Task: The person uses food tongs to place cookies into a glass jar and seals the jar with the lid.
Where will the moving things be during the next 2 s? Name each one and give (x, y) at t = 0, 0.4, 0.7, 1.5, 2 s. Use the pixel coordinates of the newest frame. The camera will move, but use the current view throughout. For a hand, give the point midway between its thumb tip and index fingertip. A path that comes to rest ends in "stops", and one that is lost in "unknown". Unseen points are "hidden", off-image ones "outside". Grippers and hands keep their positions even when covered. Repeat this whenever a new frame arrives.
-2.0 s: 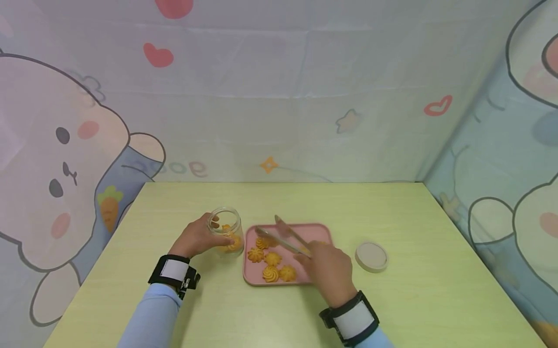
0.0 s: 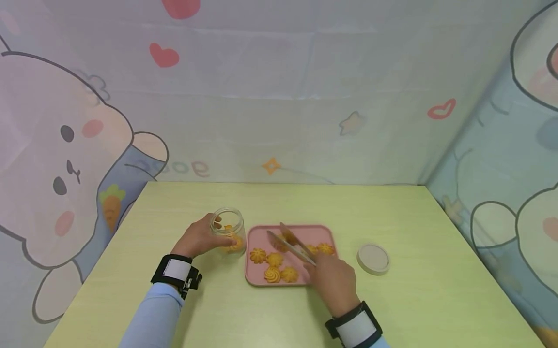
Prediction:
golden swirl cookie: (280, 240) (280, 238) (281, 237) (285, 234) (286, 228)

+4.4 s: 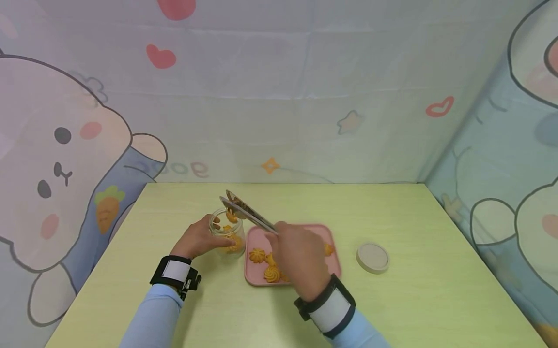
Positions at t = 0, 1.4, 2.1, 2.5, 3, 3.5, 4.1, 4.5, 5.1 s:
metal food tongs: (251, 215) (280, 218) (285, 229) (285, 241) (281, 251) (280, 254) (280, 249) stops
golden swirl cookie: (257, 255) (257, 255) (257, 255) (257, 255) (257, 255) (259, 254) (265, 246) (266, 245) (269, 242)
right hand: (279, 235) (300, 235) (308, 246) (307, 254) (302, 259) (301, 263) (303, 258) stops

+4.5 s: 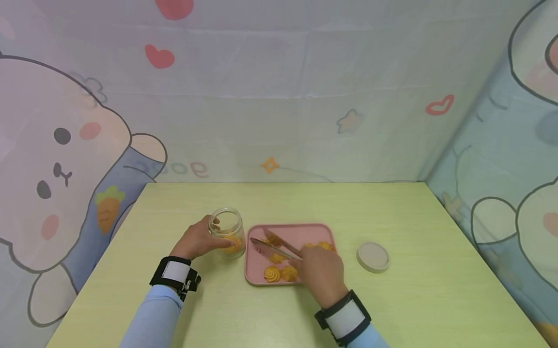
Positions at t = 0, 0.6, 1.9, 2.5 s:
metal food tongs: (281, 247) (282, 246) (289, 230) (280, 214)
golden swirl cookie: (266, 245) (269, 242) (271, 224) (260, 207)
right hand: (303, 258) (304, 256) (310, 244) (302, 230)

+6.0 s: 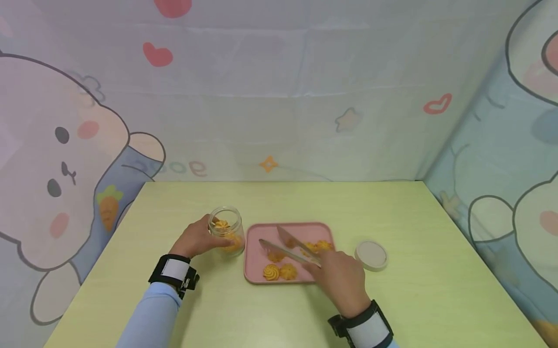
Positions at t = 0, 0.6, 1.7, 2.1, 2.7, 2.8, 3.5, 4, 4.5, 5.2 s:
metal food tongs: (294, 248) (294, 255) (294, 255) (294, 253) (294, 249) (294, 248) (290, 233) (280, 217) (267, 209) (245, 206)
golden swirl cookie: (276, 255) (276, 255) (278, 248) (278, 245) (279, 241) (279, 240) (274, 227) (262, 210) (250, 204) (231, 203)
right hand: (317, 262) (314, 261) (314, 266) (314, 264) (315, 260) (315, 259) (315, 249) (302, 231) (293, 226) (275, 226)

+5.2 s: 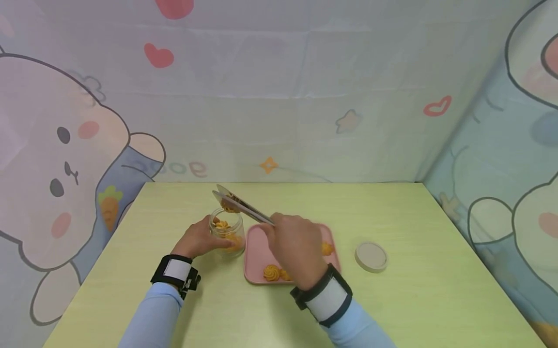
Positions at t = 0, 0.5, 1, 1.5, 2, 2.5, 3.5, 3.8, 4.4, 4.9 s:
metal food tongs: (246, 207) (249, 209) (259, 210) (273, 213) (286, 221) (299, 230) (299, 249) (297, 255) (295, 265) (296, 258)
golden swirl cookie: (231, 204) (226, 225) hidden hidden hidden hidden hidden hidden hidden hidden
golden swirl cookie: (271, 273) (271, 273) (271, 273) (271, 273) (271, 273) (271, 273) (271, 273) (271, 273) (271, 273) (275, 261)
right hand: (275, 227) (278, 228) (288, 229) (299, 231) (304, 230) (320, 247) (322, 257) (321, 263) (317, 268) (316, 261)

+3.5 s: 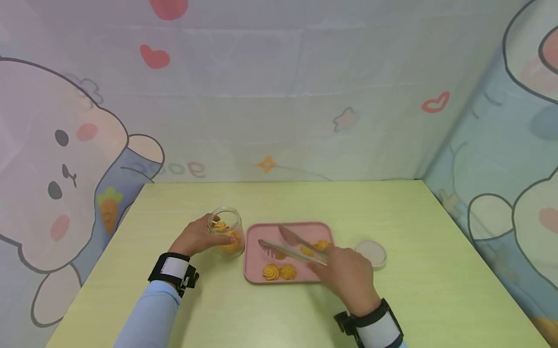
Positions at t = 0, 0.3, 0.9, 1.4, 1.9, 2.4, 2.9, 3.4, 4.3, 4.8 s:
metal food tongs: (297, 247) (295, 254) (292, 264) (294, 257) (291, 262) (290, 261) (291, 261) (293, 258) (295, 241) (290, 229)
golden swirl cookie: (271, 272) (271, 272) (271, 272) (273, 260) (272, 260) (272, 260) (273, 258) (277, 254) (277, 235) (271, 220)
right hand: (320, 256) (318, 261) (315, 267) (314, 260) (310, 263) (312, 265) (311, 265) (314, 264) (318, 254) (313, 244)

